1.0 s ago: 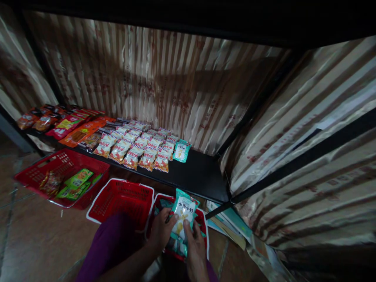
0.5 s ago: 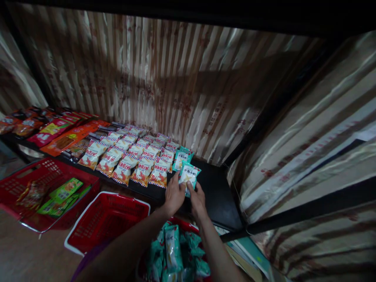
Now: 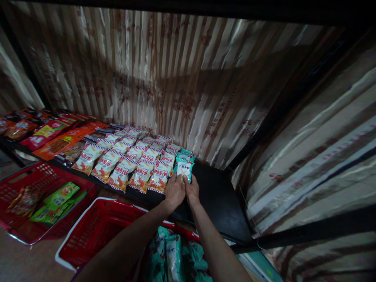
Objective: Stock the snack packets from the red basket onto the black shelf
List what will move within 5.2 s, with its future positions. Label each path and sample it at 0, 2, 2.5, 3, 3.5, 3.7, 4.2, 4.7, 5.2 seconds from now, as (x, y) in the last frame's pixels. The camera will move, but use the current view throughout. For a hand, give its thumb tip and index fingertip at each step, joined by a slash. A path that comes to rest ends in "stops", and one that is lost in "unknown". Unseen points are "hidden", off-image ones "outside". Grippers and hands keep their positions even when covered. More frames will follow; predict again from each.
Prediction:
teal and white snack packet: (184, 170) (180, 176) stops
teal and white snack packet: (174, 258) (186, 260) outside outside outside outside outside outside outside
left hand: (181, 183)/(181, 176) (167, 251)/(168, 255) outside outside unknown
right hand: (186, 176)/(188, 173) (187, 268)/(188, 259) outside outside outside outside outside outside outside

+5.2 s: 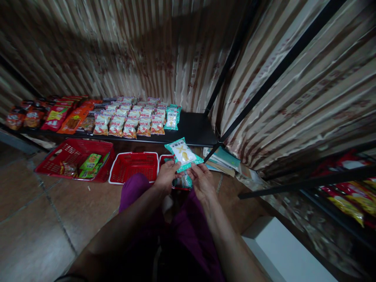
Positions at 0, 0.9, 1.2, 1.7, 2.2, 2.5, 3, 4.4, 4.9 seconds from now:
teal and white snack packet: (183, 154) (182, 166) (182, 166) (187, 159) (184, 161) (180, 162) (186, 163) (183, 160) (183, 158)
left hand: (182, 161)/(180, 164) (173, 144)/(170, 149) (175, 143)/(172, 147) (171, 144)/(172, 145) (172, 144)/(170, 146) (172, 145)/(169, 146) (182, 159)/(180, 157) (181, 156)/(177, 151) (180, 159)/(177, 152)
right hand: (190, 163)/(194, 164) (197, 166)/(198, 165) (197, 165)/(199, 167) (197, 173)/(195, 173) (191, 180)/(189, 179) (202, 167)/(200, 161) (194, 149)/(195, 153) (191, 166)/(194, 158) (185, 168)/(188, 155)

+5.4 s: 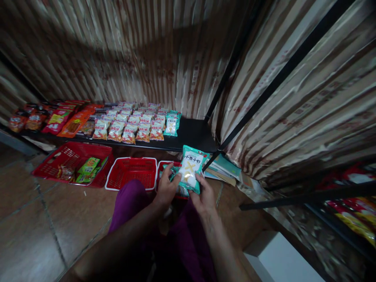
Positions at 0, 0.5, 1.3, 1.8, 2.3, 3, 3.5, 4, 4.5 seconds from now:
teal and white snack packet: (190, 168) (190, 175) (180, 188) (177, 185) (175, 166) (173, 130) stops
left hand: (182, 174)/(175, 165) (187, 184)/(179, 177) (174, 192)/(172, 184) (173, 186)/(172, 185) (169, 170)/(166, 167) (170, 139)/(168, 130) (170, 139)/(172, 132) (169, 140)/(170, 134) (168, 141)/(170, 136)
right hand: (194, 176)/(194, 169) (194, 179)/(194, 172) (180, 197)/(185, 183) (179, 187)/(183, 179) (176, 171)/(183, 165) (176, 133)/(180, 128) (175, 134)/(179, 130) stops

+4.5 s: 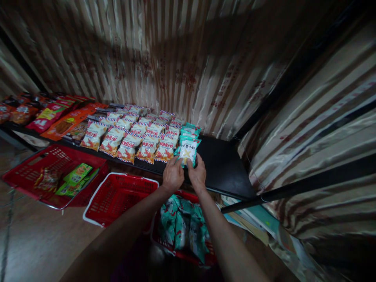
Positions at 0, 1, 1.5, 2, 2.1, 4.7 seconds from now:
teal and white snack packet: (187, 152) (185, 151) (185, 154) (184, 153) (184, 153) (183, 159)
left hand: (179, 167)/(182, 159) (176, 167)/(180, 160) (179, 170)/(183, 161) (179, 170)/(183, 162) (178, 170)/(183, 162) (185, 236)/(182, 224)
right hand: (189, 160)/(195, 153) (186, 160)/(191, 154) (186, 163)/(193, 155) (185, 163)/(193, 154) (185, 163)/(193, 154) (203, 236)/(200, 224)

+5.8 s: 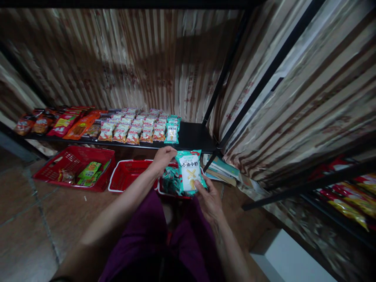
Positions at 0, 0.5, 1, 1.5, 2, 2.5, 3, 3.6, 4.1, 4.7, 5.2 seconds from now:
teal and white snack packet: (190, 172) (189, 167) (191, 165) (187, 173) (184, 177) (194, 166) (190, 168) (184, 170) (180, 164) (186, 163) (183, 164)
left hand: (180, 153)/(177, 155) (177, 151)/(178, 152) (177, 149)/(177, 151) (185, 154)/(184, 154) (189, 159)/(187, 163) (191, 175)/(188, 173) (185, 177)/(184, 172) (179, 166)/(176, 170) (174, 163)/(175, 167) (179, 165)/(177, 165) (182, 162)/(182, 161)
right hand: (195, 180)/(198, 175) (200, 177)/(199, 178) (196, 179)/(197, 175) (191, 186)/(191, 181) (201, 168)/(196, 165) (203, 154)/(203, 155) (197, 158)/(194, 160) (193, 159)/(189, 160) (191, 174)/(193, 173) (194, 175)/(194, 172) (183, 184)/(177, 178)

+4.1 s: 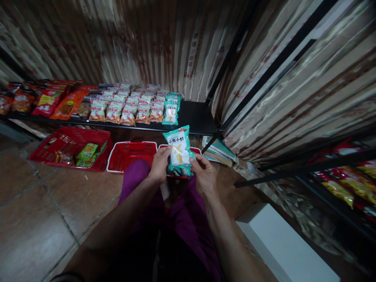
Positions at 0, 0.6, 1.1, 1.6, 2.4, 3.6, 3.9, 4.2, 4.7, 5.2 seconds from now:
teal and white snack packet: (179, 147) (186, 146) (183, 147) (186, 164) (184, 167) (182, 156) (177, 152) (179, 153) stops
left hand: (173, 145)/(174, 150) (177, 148)/(176, 147) (181, 146)/(181, 144) (183, 158)/(188, 155) (178, 148)/(177, 156) (183, 160)/(182, 159) (177, 156)/(178, 156) (176, 153)/(176, 157) (183, 165)/(178, 156) (178, 164)/(176, 153)
right hand: (190, 158)/(192, 156) (194, 159)/(194, 156) (181, 168)/(176, 162) (202, 145)/(196, 151) (199, 148)/(194, 153) unknown

